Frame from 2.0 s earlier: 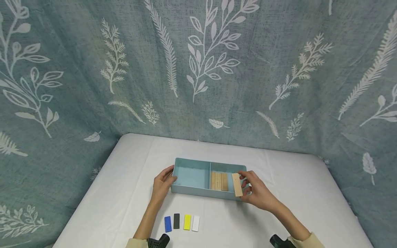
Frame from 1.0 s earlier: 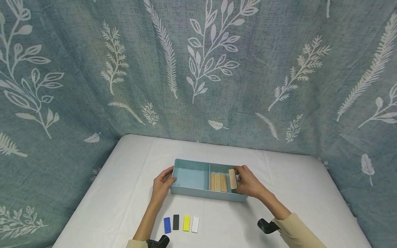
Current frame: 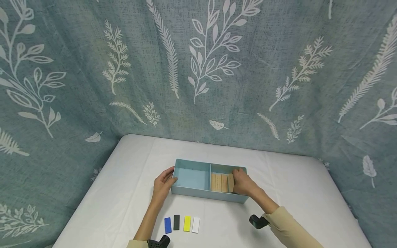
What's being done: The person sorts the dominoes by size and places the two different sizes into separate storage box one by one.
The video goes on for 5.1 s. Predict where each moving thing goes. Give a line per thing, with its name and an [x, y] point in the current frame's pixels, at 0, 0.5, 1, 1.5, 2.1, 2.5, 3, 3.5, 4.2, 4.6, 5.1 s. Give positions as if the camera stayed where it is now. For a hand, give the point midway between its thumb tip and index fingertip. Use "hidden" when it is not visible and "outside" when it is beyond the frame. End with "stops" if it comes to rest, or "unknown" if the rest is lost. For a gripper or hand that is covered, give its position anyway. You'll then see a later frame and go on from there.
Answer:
left hand: [181, 171] [181, 170] [181, 170] [181, 171] [181, 171] [181, 171] [181, 171] [182, 174] [180, 198] [180, 213] [177, 221]
right hand: [237, 179] [237, 179] [237, 179] [235, 179] [233, 181] [233, 181] [235, 174] [248, 164] [251, 170] [250, 173] [249, 175]

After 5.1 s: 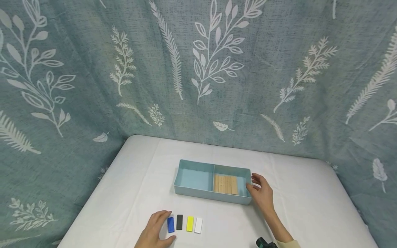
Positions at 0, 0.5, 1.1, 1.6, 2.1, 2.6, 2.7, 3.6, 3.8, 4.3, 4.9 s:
small blue domino: [171, 225] [171, 225] [171, 225] [171, 225] [171, 225] [171, 220] [171, 217] [182, 192] [187, 187] [197, 177] [207, 176]
left hand: [180, 221] [178, 222] [176, 222] [176, 223] [176, 222] [177, 216] [176, 215] [187, 191] [192, 186] [201, 176] [211, 174]

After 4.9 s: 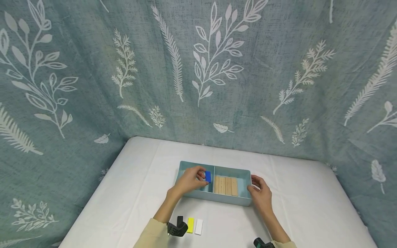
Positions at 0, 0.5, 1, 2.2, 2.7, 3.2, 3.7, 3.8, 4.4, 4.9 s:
left hand: [211, 175] [212, 179] [213, 182] [214, 182] [211, 176] [202, 175] [203, 192] [203, 196] [203, 216] [204, 223]

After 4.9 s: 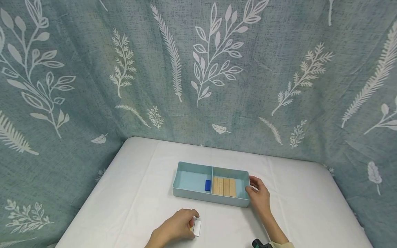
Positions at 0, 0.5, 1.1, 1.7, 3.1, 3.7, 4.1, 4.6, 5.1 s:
small white domino: [197, 228] [197, 228] [197, 228] [199, 223] [200, 184] [202, 177] [203, 182] stops
left hand: [202, 224] [203, 226] [203, 226] [204, 221] [204, 184] [207, 177] [207, 181] stops

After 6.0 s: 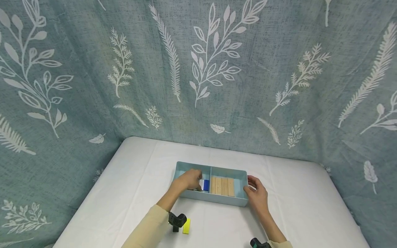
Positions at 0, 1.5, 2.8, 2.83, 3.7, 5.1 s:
small yellow domino: [187, 226] [187, 226] [187, 226] [187, 226] [187, 226] [189, 200]
left hand: [207, 182] [199, 194] [189, 224] [189, 224] [190, 223] [193, 197]

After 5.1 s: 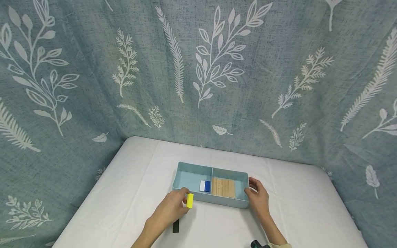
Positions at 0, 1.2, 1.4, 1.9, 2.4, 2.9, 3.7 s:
small yellow domino: [190, 200] [196, 178] [196, 179] [195, 181] [196, 184] stops
left hand: [194, 198] [201, 177] stops

